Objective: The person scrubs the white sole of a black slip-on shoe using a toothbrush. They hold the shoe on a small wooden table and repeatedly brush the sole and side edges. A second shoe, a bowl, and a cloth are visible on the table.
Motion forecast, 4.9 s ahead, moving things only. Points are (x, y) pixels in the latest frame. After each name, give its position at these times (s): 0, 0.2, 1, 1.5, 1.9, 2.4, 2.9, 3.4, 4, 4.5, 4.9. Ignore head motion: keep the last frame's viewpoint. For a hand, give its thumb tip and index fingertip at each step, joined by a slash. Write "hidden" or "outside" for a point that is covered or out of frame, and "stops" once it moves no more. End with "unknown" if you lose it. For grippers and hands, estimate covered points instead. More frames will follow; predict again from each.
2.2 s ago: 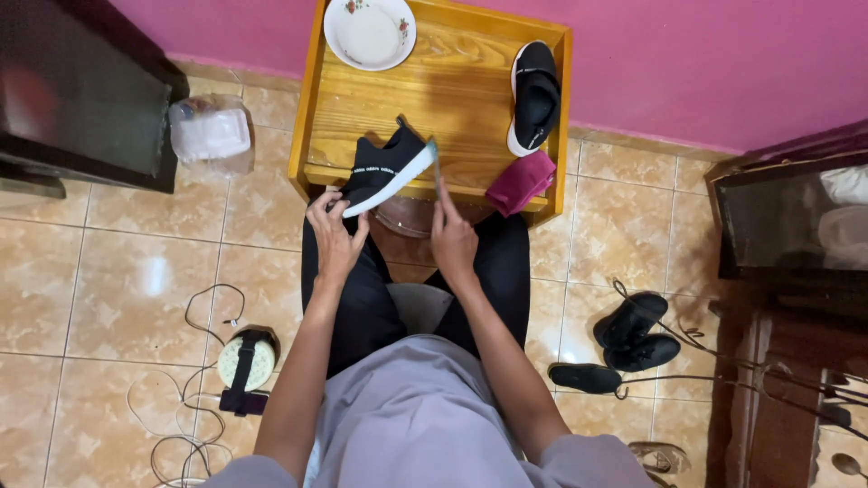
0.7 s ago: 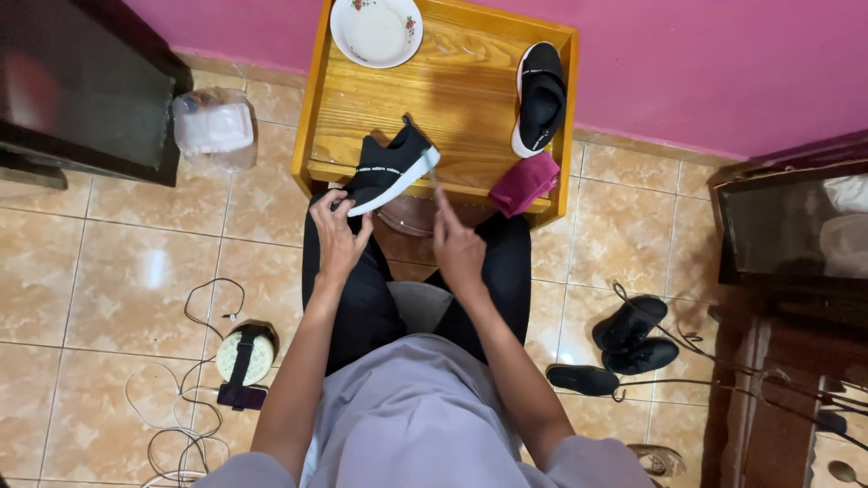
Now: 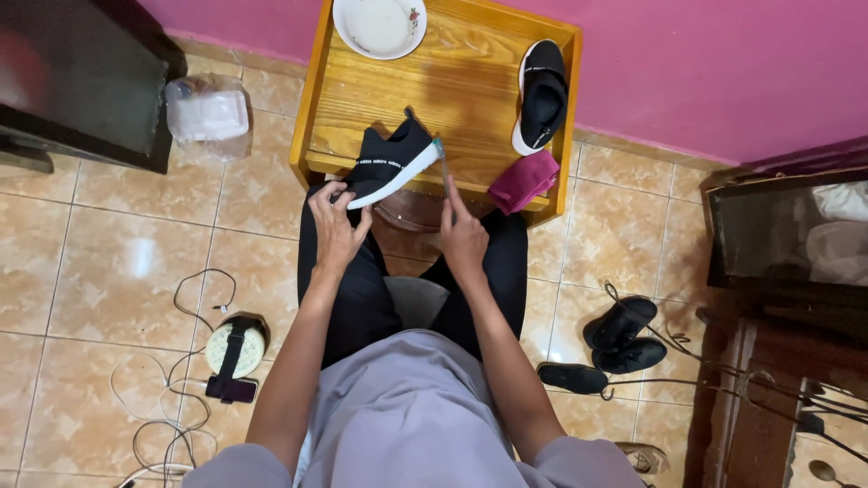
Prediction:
toothbrush with teal bristles: (445, 167) (447, 160) (428, 183) (448, 166) (395, 200) (376, 216) (354, 231) (411, 198) (404, 189) (403, 180) (403, 169)
left hand: (366, 203)/(354, 193) (364, 203)/(352, 193) (364, 202)/(351, 193) (364, 204)/(352, 194) (363, 202)/(343, 192) (363, 205)/(342, 193) (364, 207)/(345, 202) (360, 203)/(337, 188) (324, 186)/(307, 187) (326, 188)/(323, 183) (367, 195)/(342, 183)
right hand: (449, 206)/(451, 177) (450, 196)/(452, 170) (436, 223)/(437, 193) (452, 202)/(454, 174) (415, 245)/(406, 213) (392, 258)/(383, 230) (377, 274)/(365, 247) (423, 242)/(419, 214) (418, 235)/(412, 207) (417, 224)/(410, 195) (421, 211)/(412, 184)

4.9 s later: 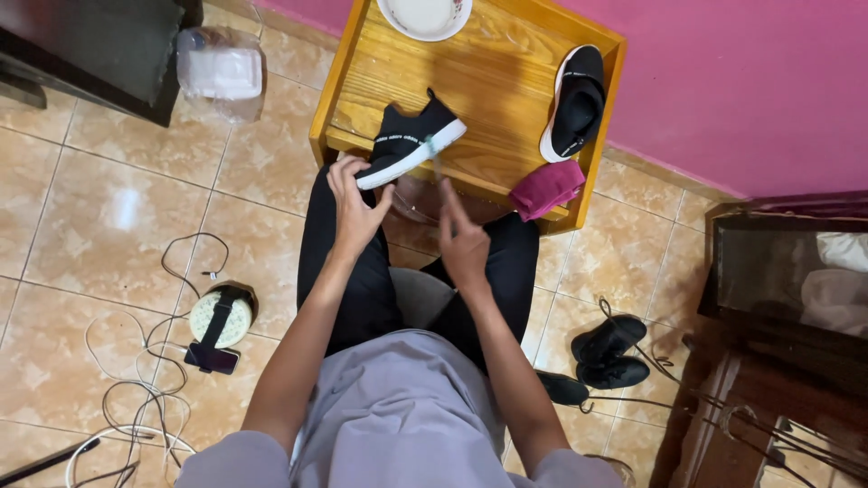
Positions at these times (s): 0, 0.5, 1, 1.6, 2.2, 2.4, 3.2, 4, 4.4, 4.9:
black slip-on shoe with white sole: (408, 142) (416, 143) (417, 145) (429, 152) stops
toothbrush with teal bristles: (435, 163) (407, 196) (439, 175) (480, 150) (483, 149) (455, 175) (462, 173) (399, 207) (416, 207) (413, 208)
left hand: (392, 184)/(369, 168) (390, 185)/(372, 173) (391, 187)/(375, 177) (394, 198)/(388, 189) (394, 194)/(385, 188) (393, 195)/(385, 187) (397, 196)/(387, 188) (399, 194)/(384, 183) (400, 197)/(393, 182) (399, 195)/(391, 180)
right hand: (447, 209)/(444, 179) (427, 238)/(418, 212) (447, 223)/(446, 192) (477, 192)/(483, 165) (482, 183)/(486, 157) (459, 222)/(463, 192) (462, 221)/(467, 190) (419, 250)/(412, 223) (430, 249)/(426, 219) (427, 254)/(421, 230)

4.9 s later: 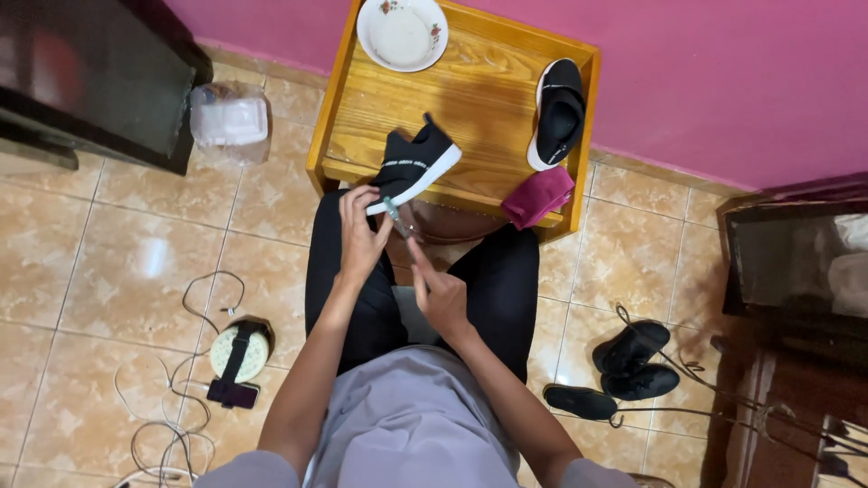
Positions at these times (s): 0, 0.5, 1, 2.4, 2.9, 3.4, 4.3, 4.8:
toothbrush with teal bristles: (400, 222) (447, 183) (466, 170) (454, 186) (450, 184) (468, 171) (424, 211) (413, 220)
right hand: (417, 266)/(408, 242) (457, 226)/(454, 198) (469, 209)/(469, 182) (461, 226)/(462, 197) (457, 229)/(458, 198) (468, 212)/(473, 183) (430, 254)/(426, 222) (428, 263)/(420, 236)

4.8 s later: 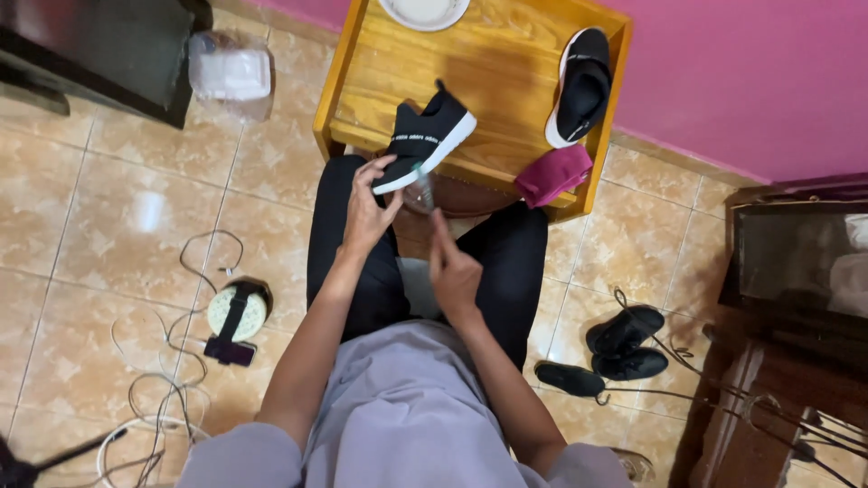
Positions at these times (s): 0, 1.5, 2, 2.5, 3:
toothbrush with teal bristles: (426, 191) (414, 198) (407, 200) (423, 192) (460, 141)
right hand: (438, 237)/(432, 208) (432, 240)/(425, 214) (425, 244)/(418, 220) (439, 234)/(435, 208) (472, 183)/(473, 157)

